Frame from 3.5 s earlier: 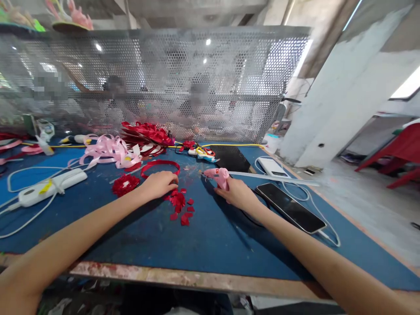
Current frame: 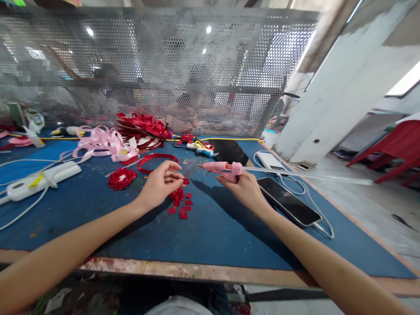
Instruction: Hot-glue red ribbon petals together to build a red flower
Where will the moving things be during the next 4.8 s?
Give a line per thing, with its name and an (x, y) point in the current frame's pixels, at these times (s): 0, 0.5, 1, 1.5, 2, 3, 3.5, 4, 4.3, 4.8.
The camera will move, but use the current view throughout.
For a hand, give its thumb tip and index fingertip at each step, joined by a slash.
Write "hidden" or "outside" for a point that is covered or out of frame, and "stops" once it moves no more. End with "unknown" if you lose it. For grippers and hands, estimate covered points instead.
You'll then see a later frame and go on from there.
red ribbon petal: (186, 181) (186, 184) (190, 191) (194, 197) (193, 196) (196, 195) (196, 198) stops
left hand: (183, 181)/(180, 171) (184, 182)/(181, 173) (189, 191)/(189, 179) (190, 196)/(194, 184) (189, 195)/(193, 184) (192, 196)/(192, 186) (191, 198)/(195, 190) (190, 196)/(193, 187) (191, 197)/(194, 189) (191, 199)/(196, 191)
right hand: (218, 176)/(220, 176) (223, 182)/(231, 181) (200, 197)/(196, 199) (198, 201)/(195, 205) (200, 200)/(197, 204) (202, 198)/(202, 196) (202, 200)/(200, 200) stops

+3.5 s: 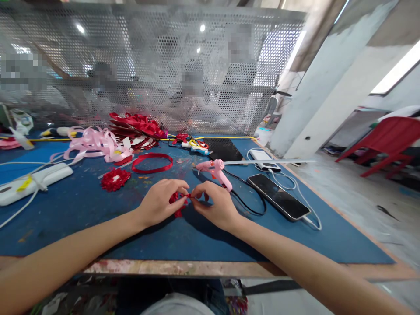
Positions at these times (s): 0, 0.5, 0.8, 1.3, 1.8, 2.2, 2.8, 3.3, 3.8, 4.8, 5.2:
red ribbon petal: (189, 196) (189, 195) (189, 196) (189, 197) (190, 197) (190, 197) (190, 196) (190, 197) (189, 195) (177, 183) (179, 185)
left hand: (184, 196)/(188, 188) (184, 194)/(186, 184) (184, 195)/(187, 187) (185, 196)/(189, 189) (185, 197)/(190, 190) (185, 197)/(189, 189) (187, 196)/(187, 185) (186, 197)/(188, 188) (187, 194)/(187, 192) (175, 174)/(175, 174) (175, 178)/(180, 176)

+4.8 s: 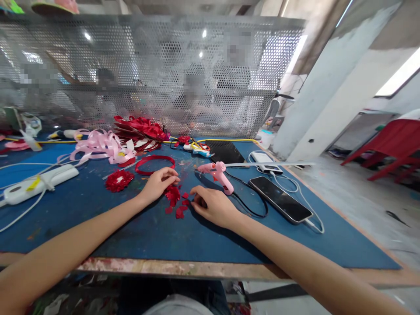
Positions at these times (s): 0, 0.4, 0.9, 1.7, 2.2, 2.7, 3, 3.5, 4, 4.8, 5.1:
red ribbon petal: hidden hidden hidden (183, 179) (183, 183) (184, 186) (184, 189) (183, 186) (184, 187) (185, 192) (185, 192)
left hand: (177, 176)/(177, 176) (178, 180)/(182, 178) (170, 173)/(174, 178) (187, 187)/(184, 180) (185, 183)/(182, 181) (188, 188)/(182, 186) (186, 186)/(182, 185) (183, 184)/(183, 179) (184, 186)/(184, 185) (184, 191)/(186, 190) (185, 192)/(186, 189)
right hand: (195, 203)/(190, 197) (195, 203)/(191, 199) (188, 211)/(182, 199) (190, 209)/(184, 182) (189, 212)/(183, 187) (189, 215)/(181, 196) (189, 217)/(181, 201) (189, 218)/(182, 203) (189, 217)/(183, 205) stops

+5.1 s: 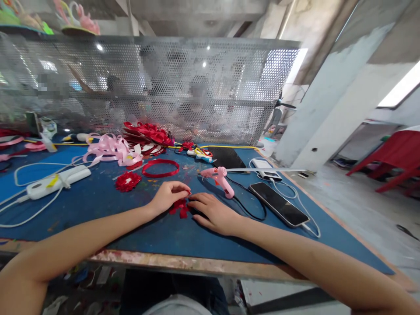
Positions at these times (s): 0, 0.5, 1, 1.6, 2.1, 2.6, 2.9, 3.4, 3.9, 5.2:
pink hot glue gun: (218, 175) (218, 175) (219, 174) (228, 170) (211, 193) (208, 194) (208, 195) (208, 195) (207, 194) (214, 184)
red ribbon petal: (189, 193) (186, 186) (184, 181) (179, 177) (182, 181) (184, 183) (184, 184) (184, 184) (183, 183) (196, 199)
left hand: (189, 193)/(190, 191) (187, 183)/(187, 184) (184, 181)/(183, 180) (180, 176)/(179, 176) (182, 180)/(182, 179) (183, 181)/(183, 179) (182, 182)/(183, 180) (182, 182)/(183, 180) (181, 179)/(181, 178) (196, 199)/(196, 197)
right hand: (194, 216)/(187, 207) (216, 188)/(229, 202) (217, 183)/(220, 183) (217, 180)/(218, 181) (206, 197)/(208, 195) (206, 197)/(209, 198) (207, 197)/(209, 199) (207, 196)/(211, 200) (211, 195)/(213, 199) (200, 200)/(198, 200)

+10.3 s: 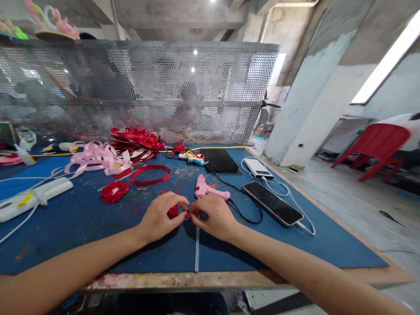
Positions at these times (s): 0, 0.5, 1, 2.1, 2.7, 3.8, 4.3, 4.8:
red ribbon petal: (188, 210) (189, 209) (189, 209) (188, 211) (188, 211) (184, 200) stops
left hand: (183, 211)/(188, 205) (183, 211)/(188, 206) (183, 211)/(188, 205) (184, 211)/(189, 205) (183, 211)/(188, 204) (182, 199)/(183, 193) (177, 193)/(180, 193) (176, 203)/(179, 202)
right hand: (193, 212)/(192, 213) (193, 212)/(192, 209) (195, 212)/(192, 209) (194, 212)/(192, 209) (194, 211)/(191, 210) (203, 194)/(203, 193) (204, 192)/(205, 191) (211, 197)/(205, 188)

